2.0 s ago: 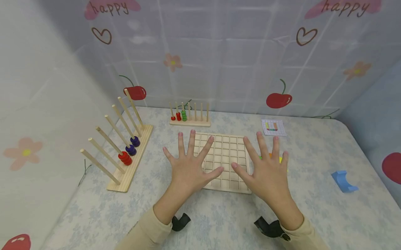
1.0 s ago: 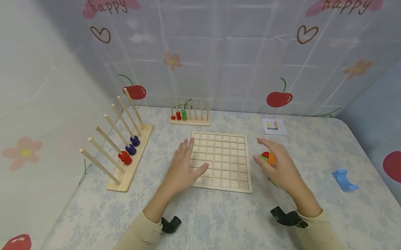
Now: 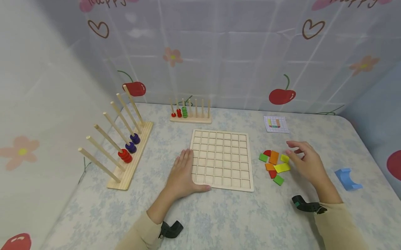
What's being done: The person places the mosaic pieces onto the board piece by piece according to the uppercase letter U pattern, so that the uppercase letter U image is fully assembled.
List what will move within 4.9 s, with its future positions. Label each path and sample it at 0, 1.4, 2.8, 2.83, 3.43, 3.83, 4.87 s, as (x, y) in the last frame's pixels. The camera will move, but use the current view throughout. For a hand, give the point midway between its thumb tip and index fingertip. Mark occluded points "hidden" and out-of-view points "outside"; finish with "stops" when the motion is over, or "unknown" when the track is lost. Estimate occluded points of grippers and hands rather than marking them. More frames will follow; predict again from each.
yellow square mosaic tile: (285, 158) (284, 158) (237, 142) (235, 142) (213, 139) (207, 139) (205, 140)
right hand: (288, 147) (285, 157) (240, 141) (238, 141) (214, 137) (208, 136) (205, 138)

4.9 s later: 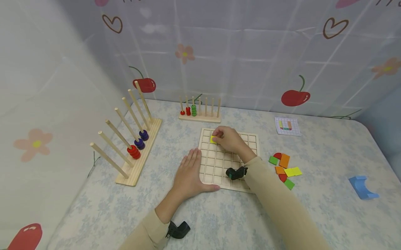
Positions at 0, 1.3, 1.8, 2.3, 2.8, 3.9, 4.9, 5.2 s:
yellow square mosaic tile: (298, 171) (298, 171) (298, 171) (298, 171) (298, 171) (296, 171) (299, 170) (290, 163)
right hand: (214, 138) (220, 140) (244, 149) (277, 157) (295, 163) (296, 168) (299, 170) (291, 162)

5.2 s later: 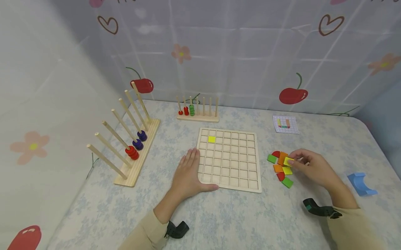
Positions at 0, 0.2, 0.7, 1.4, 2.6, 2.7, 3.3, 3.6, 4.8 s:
yellow square mosaic tile: (288, 161) (276, 159) (243, 152) (214, 147) stops
right hand: (289, 160) (278, 158) (244, 151) (216, 144) (212, 146) (212, 147) (220, 149) (238, 154) (293, 166)

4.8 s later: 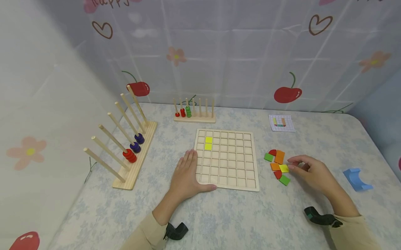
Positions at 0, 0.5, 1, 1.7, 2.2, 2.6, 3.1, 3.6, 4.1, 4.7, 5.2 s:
yellow square mosaic tile: (284, 168) (283, 168) (284, 169) (287, 166) (270, 159) (247, 155) (219, 153) (209, 153) stops
right hand: (289, 164) (288, 166) (287, 168) (289, 167) (273, 160) (249, 154) (220, 153) (211, 152) stops

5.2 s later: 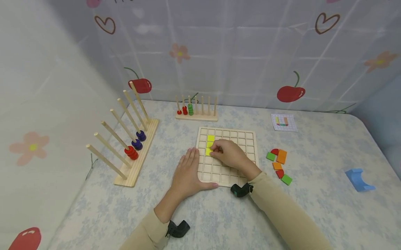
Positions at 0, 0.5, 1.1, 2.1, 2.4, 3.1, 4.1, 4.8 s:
red quarter-circle mosaic tile: (274, 151) (274, 151) hidden (274, 151) (274, 151) (276, 146) (256, 148) (252, 150)
right hand: (212, 153) (215, 155) (253, 151) (277, 151) (276, 152) (277, 147) (255, 151) (249, 152)

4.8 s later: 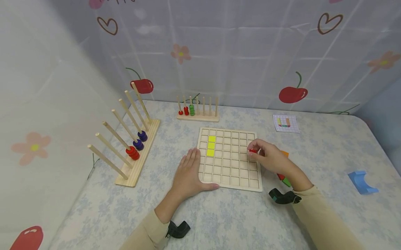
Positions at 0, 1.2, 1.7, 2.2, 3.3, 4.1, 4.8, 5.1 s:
red quarter-circle mosaic tile: (253, 151) (241, 153) (242, 152) (231, 153) (209, 157) stops
right hand: (250, 153) (239, 157) (240, 155) (230, 156) (209, 158) (210, 160) (217, 160) (238, 156)

